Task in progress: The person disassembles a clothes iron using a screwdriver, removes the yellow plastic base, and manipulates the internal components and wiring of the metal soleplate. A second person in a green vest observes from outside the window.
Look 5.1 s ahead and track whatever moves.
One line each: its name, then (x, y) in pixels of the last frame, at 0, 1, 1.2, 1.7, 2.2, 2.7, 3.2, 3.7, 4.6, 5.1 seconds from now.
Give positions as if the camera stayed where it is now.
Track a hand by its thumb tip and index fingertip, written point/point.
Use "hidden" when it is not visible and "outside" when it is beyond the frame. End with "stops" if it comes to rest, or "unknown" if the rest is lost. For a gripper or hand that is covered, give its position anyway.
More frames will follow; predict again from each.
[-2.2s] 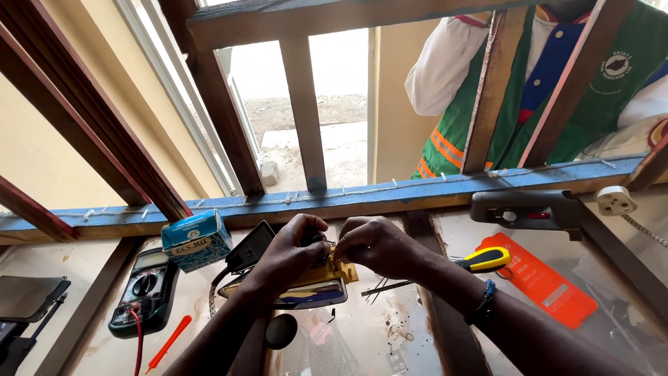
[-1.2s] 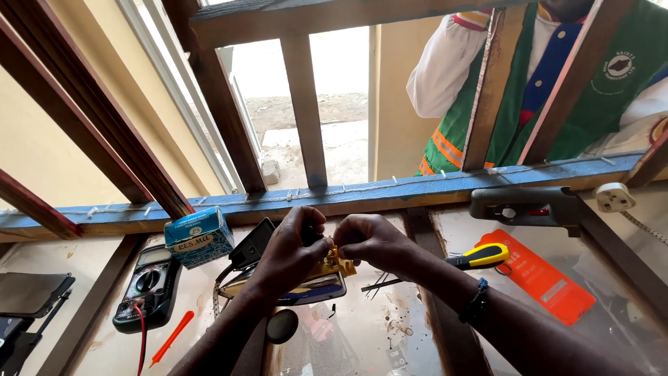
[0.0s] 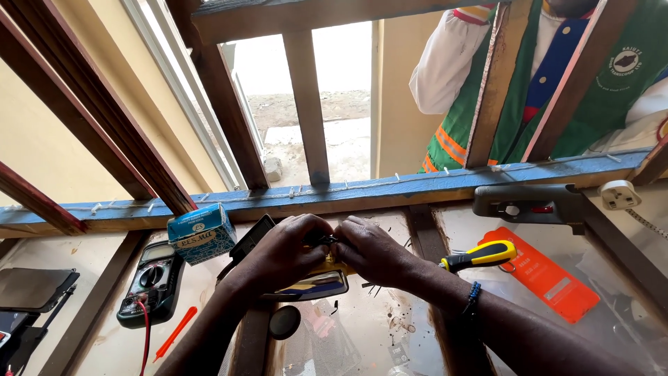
yellow plastic iron base: (327, 265) (327, 265) (327, 265) (327, 265) (327, 265) (327, 265) (327, 265) (307, 261) (313, 248) (324, 252)
chrome iron cover: (303, 287) (303, 287) (303, 287) (303, 287) (303, 287) (303, 287) (303, 287) (303, 287) (314, 278) (324, 286)
braided power cord with black end cover: (252, 239) (255, 237) (257, 237) (259, 234) (258, 236) (254, 242) (231, 242) (211, 263) (223, 251) (223, 251)
left hand: (329, 254)/(332, 232) (329, 263)/(328, 247) (329, 263)/(330, 250) (332, 262)/(330, 259) (328, 266)/(333, 265) (324, 249)/(331, 239) (303, 214)/(308, 205) (289, 212)/(292, 212) (318, 254)/(325, 236) (331, 282)/(334, 242)
right hand: (336, 248)/(341, 246) (343, 248)/(336, 252) (346, 253)/(337, 250) (343, 255)/(335, 253) (342, 251)/(344, 254) (349, 250)/(346, 252) (352, 248)/(347, 241) (338, 282)/(327, 244) (354, 277)/(348, 247) (356, 250)/(353, 252)

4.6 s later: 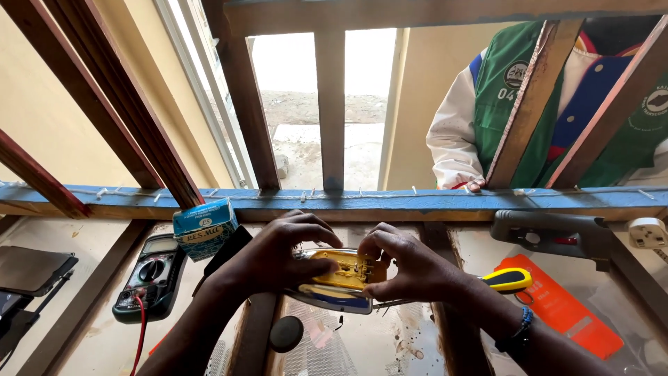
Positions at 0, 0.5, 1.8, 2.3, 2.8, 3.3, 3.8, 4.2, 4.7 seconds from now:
yellow plastic iron base: (342, 270) (352, 275) (347, 279) (344, 282) (341, 282) (346, 285) (349, 280) (355, 277) (357, 257)
chrome iron cover: (325, 291) (334, 300) (334, 303) (336, 306) (339, 306) stops
metal iron soleplate: (325, 302) (334, 308) (332, 311) (334, 313) (337, 313) stops
left hand: (331, 267)/(340, 248) (342, 297)/(347, 254) (338, 289)/(347, 255) (340, 291)/(342, 262) (341, 290)/(340, 266) (343, 291)/(340, 270) (344, 291)/(344, 266) (347, 294)/(345, 265) (353, 295)/(350, 235)
right hand: (366, 293)/(362, 261) (370, 265)/(367, 267) (374, 271)/(372, 259) (357, 264)/(358, 266) (356, 266)/(363, 267) (363, 281)/(366, 284) (377, 310)/(373, 259) (370, 307)/(373, 262) (386, 278)/(377, 248)

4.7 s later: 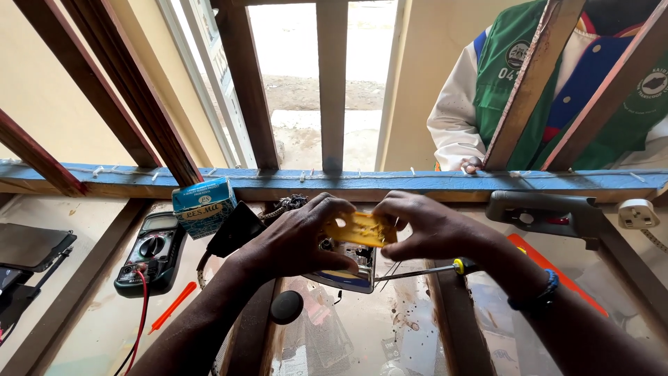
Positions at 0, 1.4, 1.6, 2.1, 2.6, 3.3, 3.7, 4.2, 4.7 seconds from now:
yellow plastic iron base: (360, 229) (421, 174) (426, 176) (452, 213) (452, 216) stops
chrome iron cover: (339, 269) (339, 258) (340, 258) (341, 258) (360, 257) (368, 263) stops
metal iron soleplate: (338, 284) (336, 282) (336, 283) (341, 286) (365, 285) (370, 294) (371, 297) (371, 298) (353, 271)
yellow and black screwdriver: (461, 266) (461, 266) (461, 266) (461, 266) (457, 267) (477, 262) (494, 264) stops
left hand: (353, 269)/(351, 211) (335, 224)/(338, 222) (337, 228)/(337, 225) (325, 297)/(334, 227) (357, 299)/(352, 237) (354, 307)/(357, 245) (355, 305)/(361, 245) (357, 304)/(360, 244) (352, 298)/(361, 241)
right hand: (385, 254)/(376, 226) (404, 203)/(409, 169) (412, 206)/(413, 174) (463, 240)/(453, 217) (425, 262)/(415, 244) (441, 294)/(436, 291) (424, 258)/(415, 262) (410, 280)/(391, 227) (408, 307)/(385, 230)

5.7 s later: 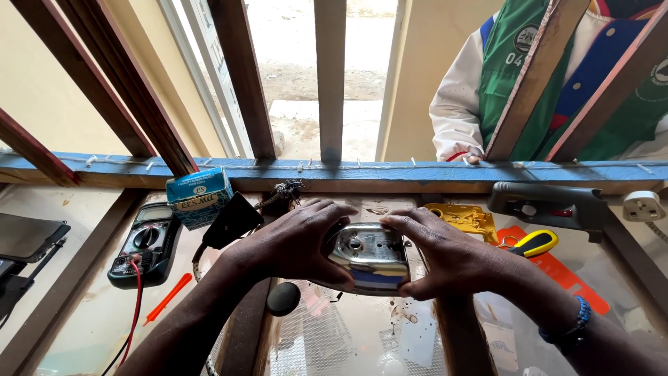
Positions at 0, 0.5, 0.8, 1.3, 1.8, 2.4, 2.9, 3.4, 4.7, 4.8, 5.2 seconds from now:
chrome iron cover: (363, 258) (375, 214) (373, 202) (373, 197) (323, 188) (291, 191) (301, 201) stops
left hand: (349, 292)/(354, 212) (328, 195)/(335, 192) (318, 182)/(328, 188) (312, 192)/(324, 182) (262, 164)/(277, 157) (245, 168)/(253, 166) (275, 184)/(282, 179) (345, 251)/(349, 252) (308, 240)/(305, 247) (307, 240)/(305, 247) (303, 237)/(303, 247)
right hand: (404, 295)/(380, 220) (433, 243)/(403, 202) (451, 185)/(410, 199) (452, 174)/(408, 204) (437, 188)/(412, 206) (428, 199)/(414, 211) (412, 237)/(406, 231) (418, 241)/(414, 240) stops

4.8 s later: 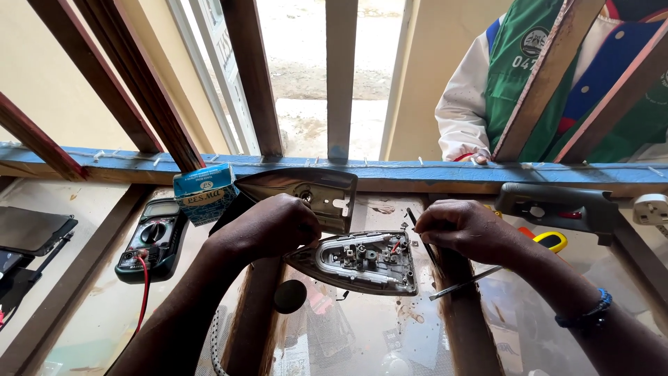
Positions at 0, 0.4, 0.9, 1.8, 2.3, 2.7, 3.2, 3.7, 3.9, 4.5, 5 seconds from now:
left hand: (314, 238)/(311, 245) (309, 235)/(309, 245) (310, 236)/(308, 247) (316, 262)/(317, 254) (319, 268)/(318, 256) (318, 264)/(315, 256) (317, 266)/(313, 257) (318, 282)/(317, 255) (319, 281)/(314, 258) (317, 280)/(320, 257) (317, 282)/(320, 257)
right hand: (425, 239)/(420, 236) (425, 237)/(418, 236) (425, 236)/(418, 235) (425, 235)/(419, 235) (424, 238)/(418, 237) (423, 237)/(419, 236) (424, 237)/(419, 235) (424, 236)/(418, 235) (419, 237)/(413, 234) (420, 261)/(405, 250) (410, 255)/(405, 250)

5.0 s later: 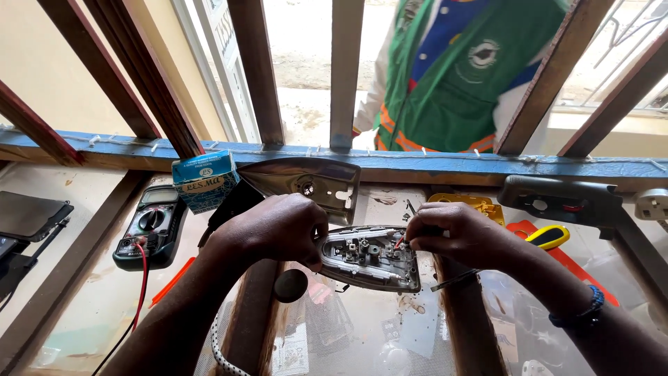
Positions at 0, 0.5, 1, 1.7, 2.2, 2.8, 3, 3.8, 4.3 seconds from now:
metal iron soleplate: (362, 258) (363, 258) (365, 258) (378, 246) (375, 237) (373, 228) (383, 217) (383, 200) (383, 201)
left hand: (319, 271)/(322, 246) (318, 270)/(319, 248) (324, 284)/(328, 246) (342, 267)/(331, 251) (340, 254)/(329, 246) (331, 254)/(321, 244) (337, 242)/(328, 239) (328, 201)/(356, 186) (331, 200)/(356, 187)
right hand: (413, 245)/(408, 240) (410, 243)/(408, 238) (410, 249)/(413, 240) (420, 225)/(413, 225) (437, 224)/(413, 208) (427, 238)/(410, 208) (420, 233)/(411, 203) (438, 214)/(425, 173) (438, 217)/(425, 179)

